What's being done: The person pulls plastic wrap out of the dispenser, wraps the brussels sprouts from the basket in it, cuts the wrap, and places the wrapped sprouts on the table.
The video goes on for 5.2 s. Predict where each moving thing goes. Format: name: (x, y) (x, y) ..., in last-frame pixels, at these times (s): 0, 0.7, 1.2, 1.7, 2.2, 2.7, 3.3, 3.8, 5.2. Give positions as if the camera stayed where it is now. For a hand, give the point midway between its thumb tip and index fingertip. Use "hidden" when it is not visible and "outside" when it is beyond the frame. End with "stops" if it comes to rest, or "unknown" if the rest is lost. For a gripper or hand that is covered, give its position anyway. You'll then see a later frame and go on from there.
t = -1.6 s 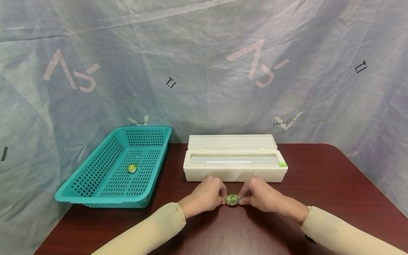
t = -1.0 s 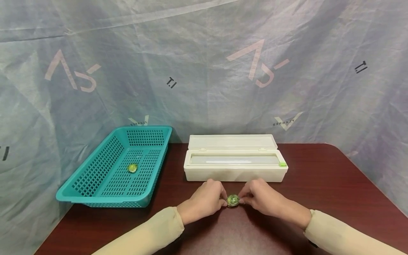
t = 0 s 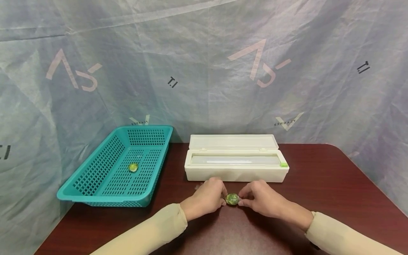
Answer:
plastic-wrapped brussels sprout: (232, 199) (233, 200) (232, 202) (230, 205) (228, 207) (231, 209) (231, 209) (230, 210) (230, 213)
left hand: (226, 202) (225, 203) (224, 202) (222, 201) (222, 199) (231, 206) (232, 207) (233, 208) (231, 210)
right hand: (239, 205) (239, 205) (239, 209) (235, 216) (233, 222) (233, 222) (238, 221) (235, 225) (232, 211)

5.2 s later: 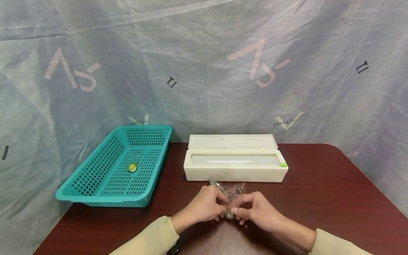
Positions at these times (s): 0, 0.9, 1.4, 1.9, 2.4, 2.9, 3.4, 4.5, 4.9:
right hand: (231, 211) (229, 209) (232, 209) (231, 204) (231, 202) (231, 201) (228, 196) (235, 200) (232, 199)

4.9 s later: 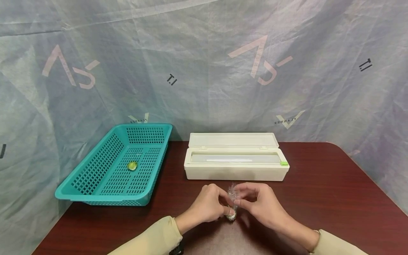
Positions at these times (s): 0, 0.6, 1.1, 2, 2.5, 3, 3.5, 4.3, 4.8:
left hand: (234, 212) (232, 210) (227, 203) (226, 214) (229, 210) (229, 210) (229, 212) (230, 203) (231, 208)
right hand: (233, 198) (233, 196) (231, 203) (228, 225) (229, 225) (231, 230) (231, 221) (233, 207) (231, 205)

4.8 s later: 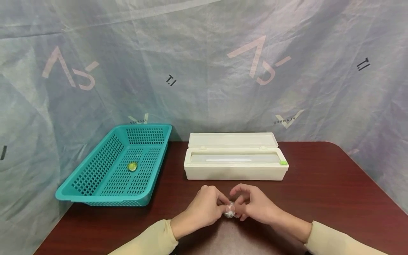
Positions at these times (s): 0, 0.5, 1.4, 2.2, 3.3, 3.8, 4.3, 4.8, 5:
left hand: (231, 208) (230, 210) (231, 210) (233, 211) (231, 207) (231, 208) (232, 207) (235, 217) (235, 220)
right hand: (231, 204) (229, 210) (229, 210) (232, 214) (233, 208) (233, 208) (235, 209) (233, 214) (232, 218)

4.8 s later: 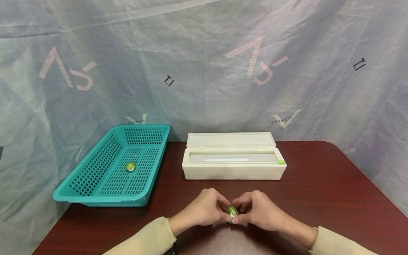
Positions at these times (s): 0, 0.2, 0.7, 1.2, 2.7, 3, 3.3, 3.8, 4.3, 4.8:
plastic-wrapped brussels sprout: (232, 212) (231, 213) (232, 214) (233, 214) (308, 194) stops
left hand: (233, 216) (233, 220) (232, 221) (231, 214) (280, 211) (280, 213) (280, 214) (274, 215) (243, 220) (204, 169)
right hand: (231, 214) (230, 217) (231, 220) (232, 218) (310, 195) (314, 195) (314, 195) (299, 197) (260, 222) (266, 180)

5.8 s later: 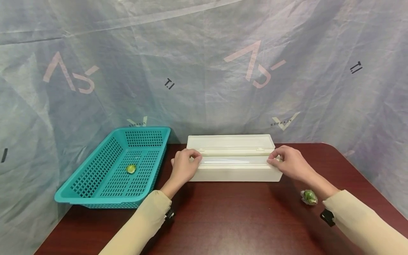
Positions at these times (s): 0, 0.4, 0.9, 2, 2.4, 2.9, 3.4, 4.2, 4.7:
clear plastic wrap sheet: (235, 161) (233, 160) (234, 158) (234, 157) (233, 157) (233, 155) (233, 151) (234, 143) (235, 139)
left hand: (202, 157) (202, 151) (203, 155) (197, 154) (196, 153) (195, 150) (193, 143) (189, 131) (186, 125)
right hand: (269, 162) (266, 163) (267, 153) (272, 156) (269, 153) (270, 149) (273, 145) (281, 135) (286, 129)

